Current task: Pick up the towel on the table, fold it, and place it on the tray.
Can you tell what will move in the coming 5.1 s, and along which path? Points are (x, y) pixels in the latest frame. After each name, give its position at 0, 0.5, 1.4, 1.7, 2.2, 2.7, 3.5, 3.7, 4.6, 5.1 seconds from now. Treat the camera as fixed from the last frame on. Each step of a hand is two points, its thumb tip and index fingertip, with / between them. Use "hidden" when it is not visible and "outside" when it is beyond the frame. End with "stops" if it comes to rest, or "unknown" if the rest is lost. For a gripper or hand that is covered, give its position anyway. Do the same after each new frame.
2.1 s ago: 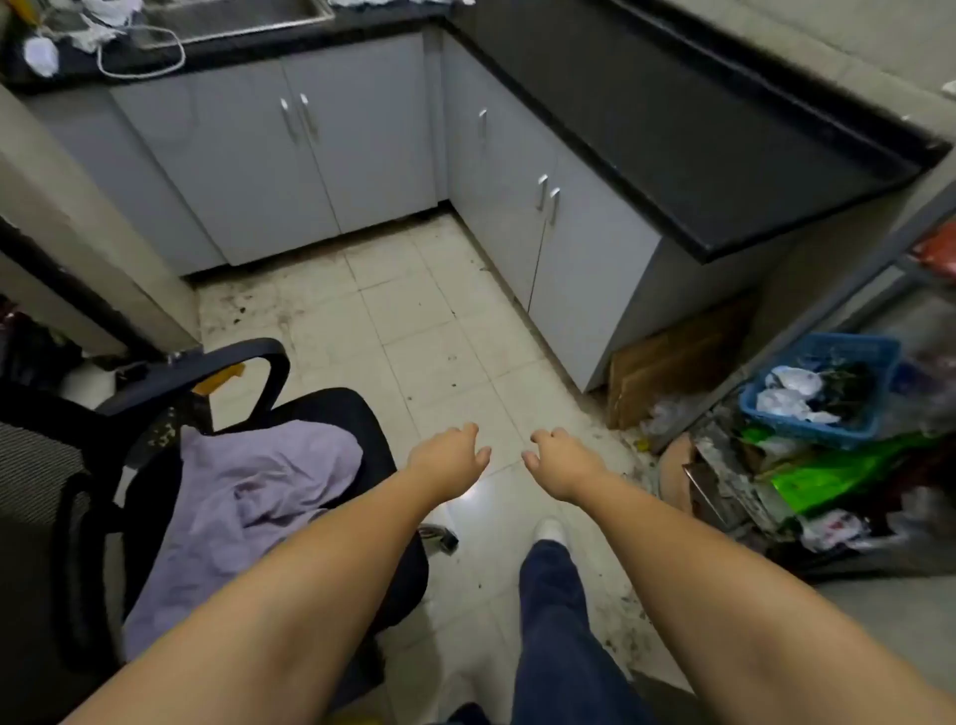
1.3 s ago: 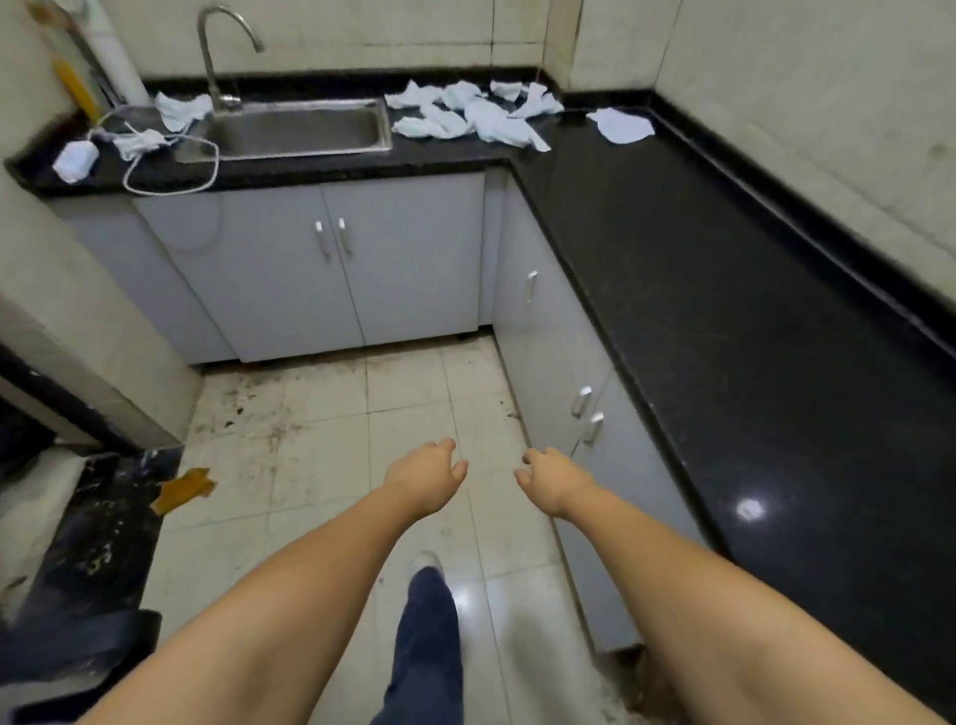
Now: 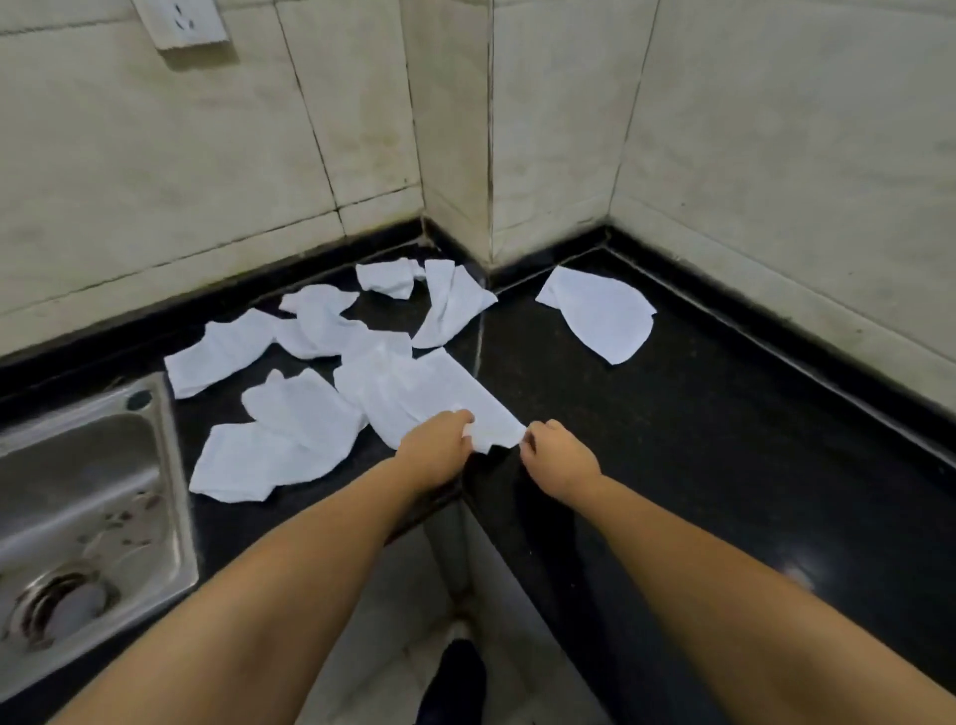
small white towel: (451, 399) (451, 419) (644, 407) (629, 502) (630, 482) (642, 489) (622, 457) (607, 514) (611, 490) (643, 492)
left hand: (466, 432)/(470, 415) (461, 370)/(476, 364) (570, 383)/(572, 386) (546, 489)/(546, 498) (577, 427)/(570, 413) (565, 470)/(542, 439) (578, 474)/(585, 473) (556, 551)/(566, 553) (584, 449)/(562, 441) (621, 460)/(621, 460)
right hand: (522, 441)/(529, 445) (511, 412)/(515, 417) (737, 446)/(734, 442) (712, 572)/(706, 577) (719, 480)/(721, 470) (571, 429)/(574, 423) (655, 497)/(665, 491) (635, 593)/(640, 590) (647, 477)/(671, 484) (674, 498)/(680, 504)

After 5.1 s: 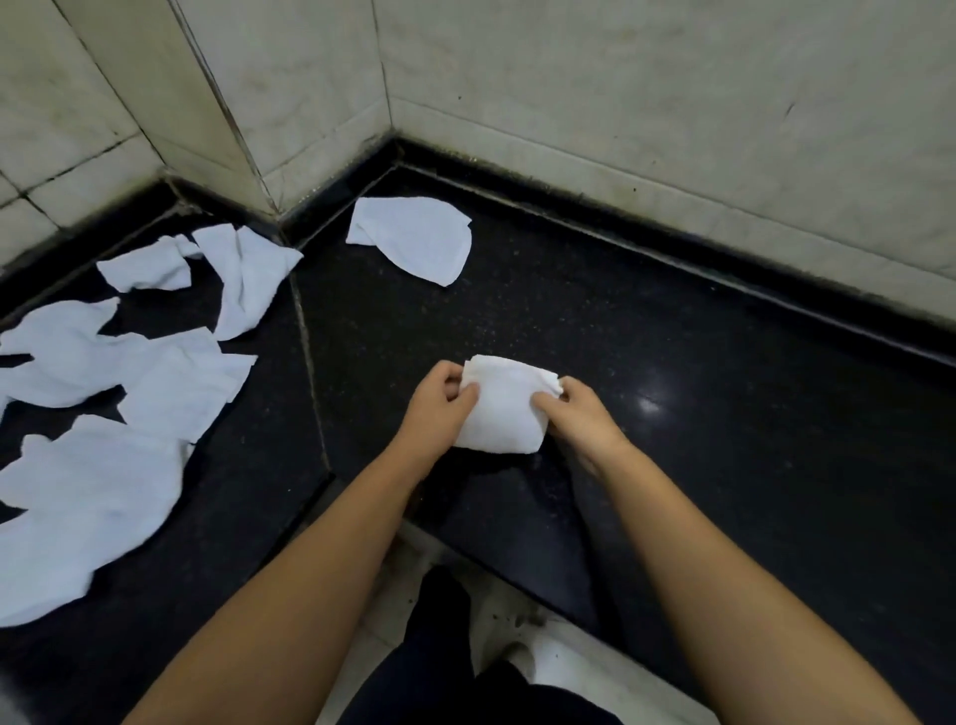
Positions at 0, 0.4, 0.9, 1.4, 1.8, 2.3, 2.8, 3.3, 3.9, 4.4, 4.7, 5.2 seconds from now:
small white towel: (505, 404) (556, 465) outside outside hidden hidden hidden outside hidden hidden hidden hidden
left hand: (476, 383)/(476, 383) (523, 431)/(530, 430) (695, 691)/(698, 706) outside unknown
right hand: (533, 397)/(540, 400) (601, 468)/(590, 459) outside unknown

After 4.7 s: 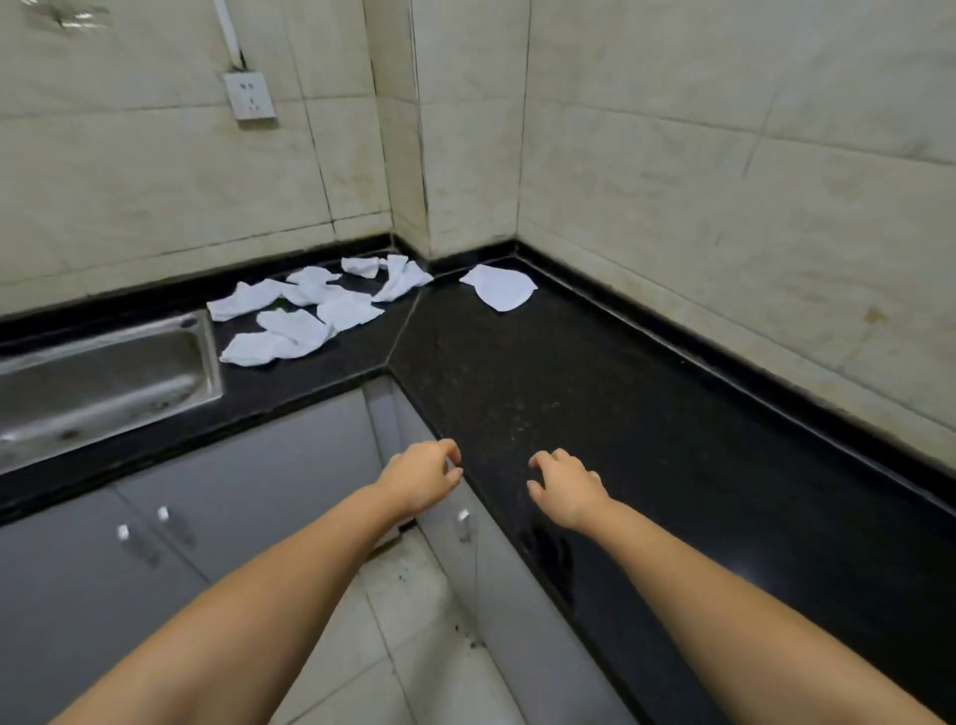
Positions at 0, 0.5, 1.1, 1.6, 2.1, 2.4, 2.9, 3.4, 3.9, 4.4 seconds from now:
small white towel: (500, 287) (500, 287) (498, 284) (498, 278) (462, 333) (455, 353) (463, 361) (467, 359) (465, 298) (446, 349)
left hand: (461, 463)/(457, 457) (457, 347)/(458, 347) (467, 311)/(479, 307) (468, 282)/(467, 285) (424, 334)/(412, 342) (411, 346)/(405, 355) (429, 333)/(423, 329) (416, 349)/(409, 347) (437, 260)/(436, 264) (418, 355)/(425, 358)
right hand: (529, 478)/(531, 459) (495, 356)/(497, 359) (498, 308)/(502, 309) (525, 267)/(522, 269) (503, 353)/(502, 355) (499, 360)/(497, 360) (508, 340)/(511, 335) (427, 328)/(428, 330) (472, 250)/(472, 252) (450, 353)/(455, 362)

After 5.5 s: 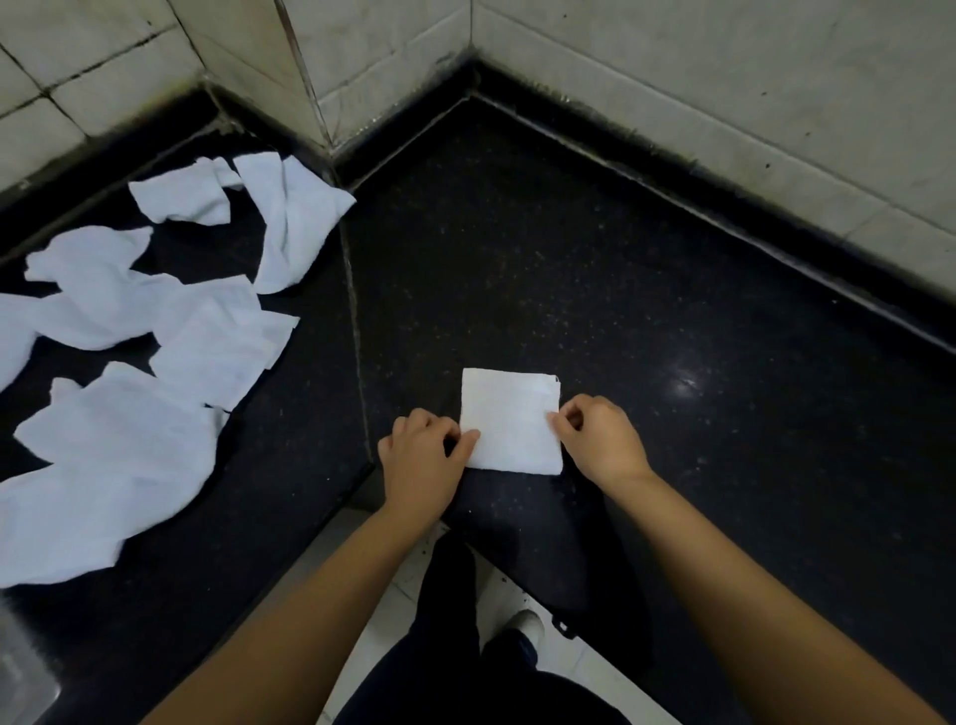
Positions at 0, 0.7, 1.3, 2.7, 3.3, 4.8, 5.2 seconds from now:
small white towel: (511, 422) (509, 426) (625, 564) hidden hidden hidden hidden
left hand: (471, 425)/(458, 435) (473, 401)/(462, 392) (573, 550)/(576, 522) unknown
right hand: (551, 413)/(560, 425) (549, 408)/(555, 403) (670, 563)/(669, 560) unknown

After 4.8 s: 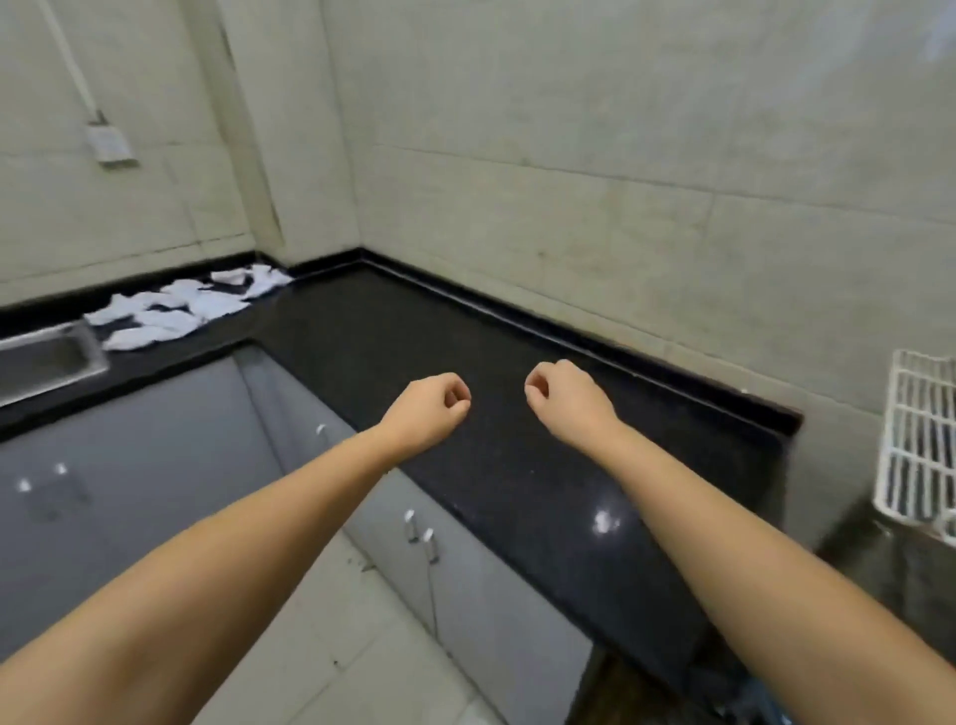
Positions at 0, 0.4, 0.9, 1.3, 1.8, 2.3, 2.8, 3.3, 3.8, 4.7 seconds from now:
small white towel: (169, 320) (169, 320) (169, 320) (169, 320) (169, 320) (161, 317) (153, 277) (219, 267) (276, 286) (287, 324)
left hand: (464, 402)/(469, 403) (268, 465)/(272, 466) (226, 394)/(229, 397) (179, 359)/(182, 363) (144, 333)/(149, 335) (143, 319)/(151, 330) (113, 273)/(118, 273) (187, 238)/(189, 239) (244, 287)/(246, 293) (259, 311)/(251, 312)
right hand: (529, 383)/(528, 389) (337, 444)/(344, 441) (277, 378)/(286, 381) (224, 344)/(230, 348) (193, 316)/(195, 321) (187, 315)/(189, 320) (194, 258)/(187, 256) (254, 241)/(251, 241) (310, 282)/(305, 281) (318, 307)/(322, 303)

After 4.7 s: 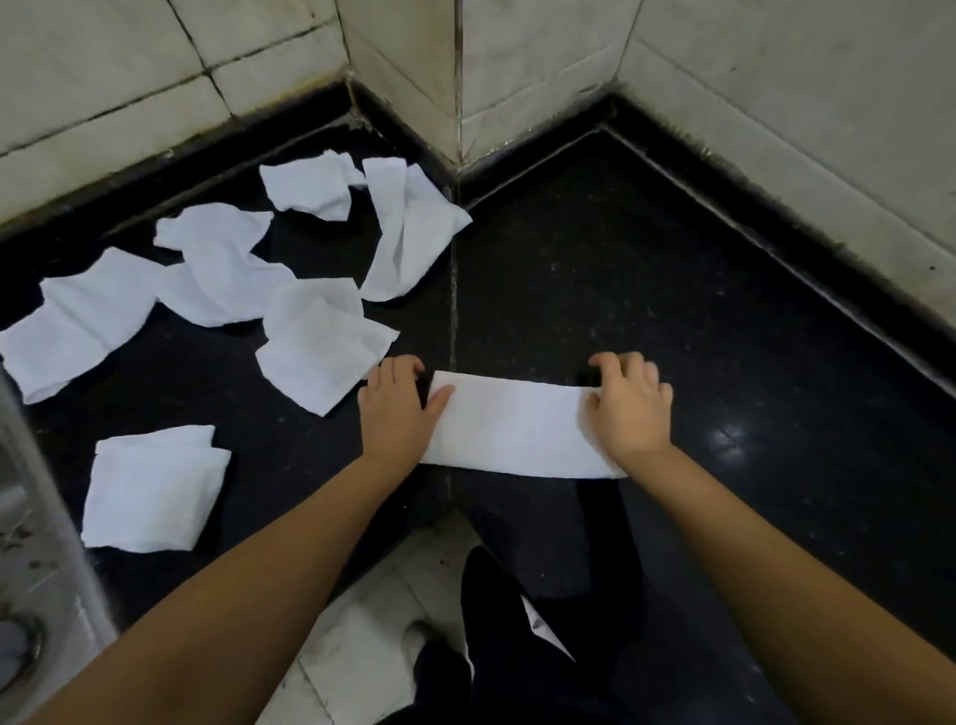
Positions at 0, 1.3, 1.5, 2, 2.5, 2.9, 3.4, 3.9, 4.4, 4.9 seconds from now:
small white towel: (518, 426) (540, 425) (534, 469) (532, 428) (527, 427) (546, 418) (661, 686) outside hidden hidden
left hand: (445, 383)/(420, 371) (509, 471)/(510, 467) (500, 521)/(502, 517) (500, 386)/(498, 387) (502, 411)/(471, 394) (517, 400)/(510, 396) (617, 649)/(628, 628) outside unknown
right hand: (599, 387)/(596, 358) (600, 470)/(594, 474) (581, 538)/(581, 538) (571, 393)/(575, 387) (559, 412)/(584, 398) (578, 418)/(580, 413) (720, 723)/(713, 702) outside unknown

